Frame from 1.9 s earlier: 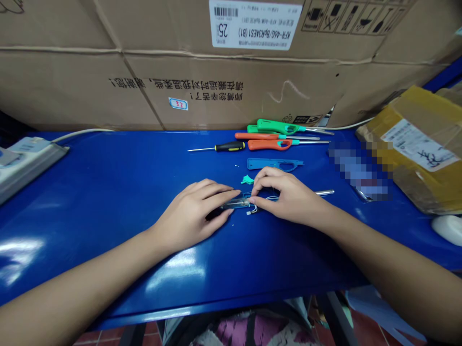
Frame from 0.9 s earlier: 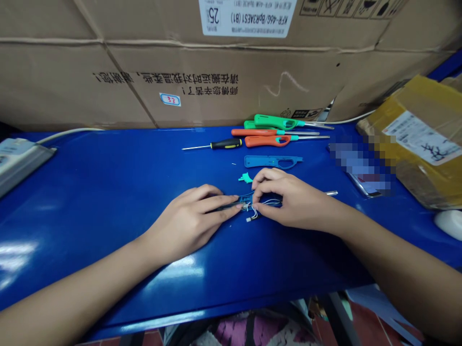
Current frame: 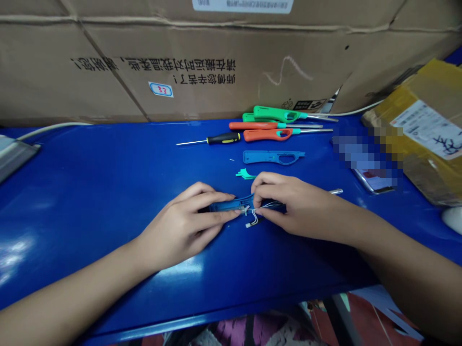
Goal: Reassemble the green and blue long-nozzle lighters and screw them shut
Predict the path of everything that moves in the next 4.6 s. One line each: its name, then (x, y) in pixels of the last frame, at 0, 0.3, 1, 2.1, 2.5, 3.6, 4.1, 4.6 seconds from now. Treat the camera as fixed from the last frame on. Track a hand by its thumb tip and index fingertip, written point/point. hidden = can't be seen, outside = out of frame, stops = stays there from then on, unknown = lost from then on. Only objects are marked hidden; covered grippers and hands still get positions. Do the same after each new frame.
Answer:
left hand: (222, 221)/(245, 214) (222, 222)/(245, 213) (223, 219)/(241, 210) (222, 220)/(239, 209) (223, 216)/(238, 205) (227, 211)/(237, 198) (222, 215)/(238, 208) (227, 219)/(238, 209)
right hand: (259, 208)/(259, 214) (261, 207)/(258, 215) (262, 210)/(253, 207) (252, 203)/(246, 199) (253, 200)/(246, 193) (243, 212)/(235, 199) (251, 200)/(250, 205) (251, 213)/(246, 210)

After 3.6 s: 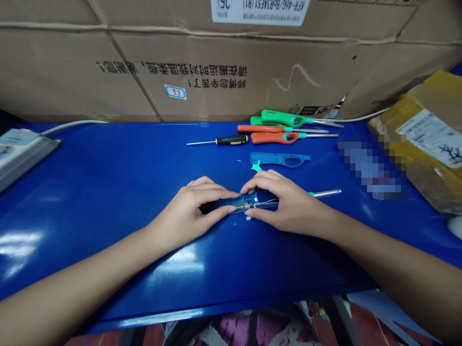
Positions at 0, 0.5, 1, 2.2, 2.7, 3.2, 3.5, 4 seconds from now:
left hand: (234, 208)/(244, 197) (230, 212)/(245, 206) (234, 216)/(245, 207) (233, 211)/(242, 201) (231, 209)/(242, 201) (229, 210)/(244, 203) (232, 212)/(242, 202) (233, 209)/(242, 199)
right hand: (249, 211)/(242, 198) (257, 199)/(257, 204) (257, 211)/(252, 208) (256, 206)/(250, 204) (251, 210)/(251, 207) (251, 213)/(250, 209) (254, 212)/(253, 207) (253, 202)/(252, 207)

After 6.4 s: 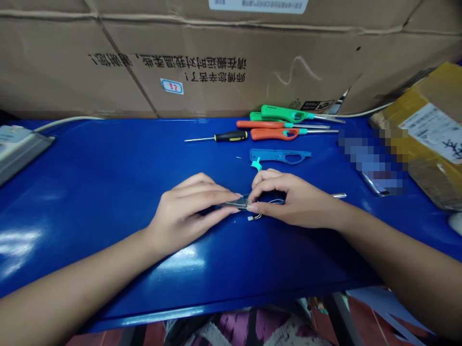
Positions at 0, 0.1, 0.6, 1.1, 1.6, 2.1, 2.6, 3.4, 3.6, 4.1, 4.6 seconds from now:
opened blue long-nozzle lighter: (250, 203) (251, 203) (251, 202) (257, 201) (259, 203) (259, 204) (258, 205) (255, 210) stops
left hand: (237, 213)/(245, 200) (237, 215)/(245, 201) (236, 210)/(242, 197) (232, 215)/(241, 188) (235, 216)/(243, 196) (235, 216)/(243, 198) (235, 207)/(244, 196) (235, 220)/(243, 212) stops
right hand: (248, 210)/(251, 211) (248, 210)/(252, 213) (246, 209)/(249, 211) (254, 203)/(260, 209) (257, 201)/(266, 211) (249, 214)/(244, 203) (246, 210)/(243, 209) (261, 218)/(261, 217) (260, 219)/(258, 215) (257, 221)/(258, 215) (256, 220)/(251, 211)

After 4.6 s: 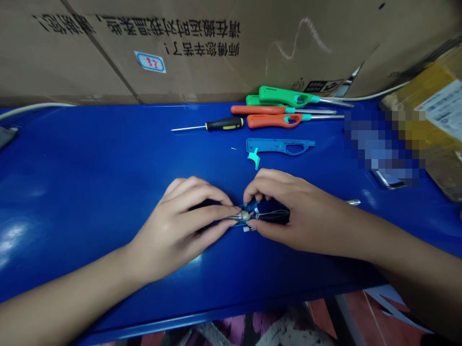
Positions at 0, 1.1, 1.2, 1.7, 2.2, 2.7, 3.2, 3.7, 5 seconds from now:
right hand: (253, 221)/(247, 212) (254, 208)/(258, 217) (255, 207)/(259, 215) (256, 201)/(253, 196) (262, 213)/(257, 207) (256, 217)/(252, 212) (258, 214)/(256, 213) (259, 218)/(259, 212) (254, 219)/(246, 213)

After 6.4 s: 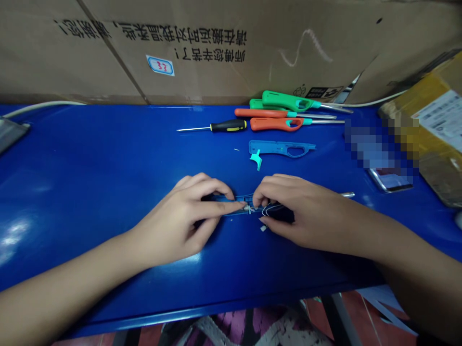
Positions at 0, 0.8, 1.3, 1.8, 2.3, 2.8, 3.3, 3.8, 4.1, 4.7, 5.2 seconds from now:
left hand: (221, 208)/(249, 208) (225, 215)/(249, 209) (226, 214)/(249, 208) (225, 214)/(248, 210) (225, 213)/(249, 210) (225, 214)/(249, 210) (229, 217)/(245, 213) (234, 217)/(246, 210) (235, 217)/(244, 210) (233, 218)/(243, 209) (232, 215)/(242, 210)
right hand: (266, 215)/(259, 213) (265, 213)/(262, 220) (259, 200)/(256, 204) (256, 210)/(258, 206) (260, 205)/(256, 205) (261, 204)/(256, 205) (264, 221)/(259, 222) (260, 221)/(257, 225) (255, 201)/(253, 203) (253, 202)/(252, 206) (253, 201)/(255, 208)

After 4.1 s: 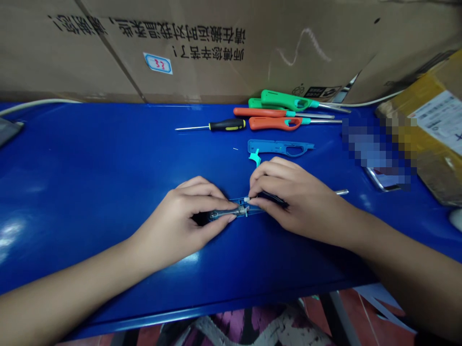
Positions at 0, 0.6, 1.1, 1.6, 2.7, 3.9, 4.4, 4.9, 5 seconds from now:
left hand: (234, 216)/(243, 210) (232, 218)/(242, 208) (231, 214)/(241, 210) (230, 215)/(241, 207) (227, 214)/(239, 208) (229, 218)/(236, 196) (224, 215)/(239, 191) stops
right hand: (254, 200)/(252, 203) (252, 201)/(251, 206) (252, 201)/(254, 207) (253, 201)/(253, 206) (254, 193)/(253, 194) (243, 218)/(238, 209) (240, 205)/(237, 206) stops

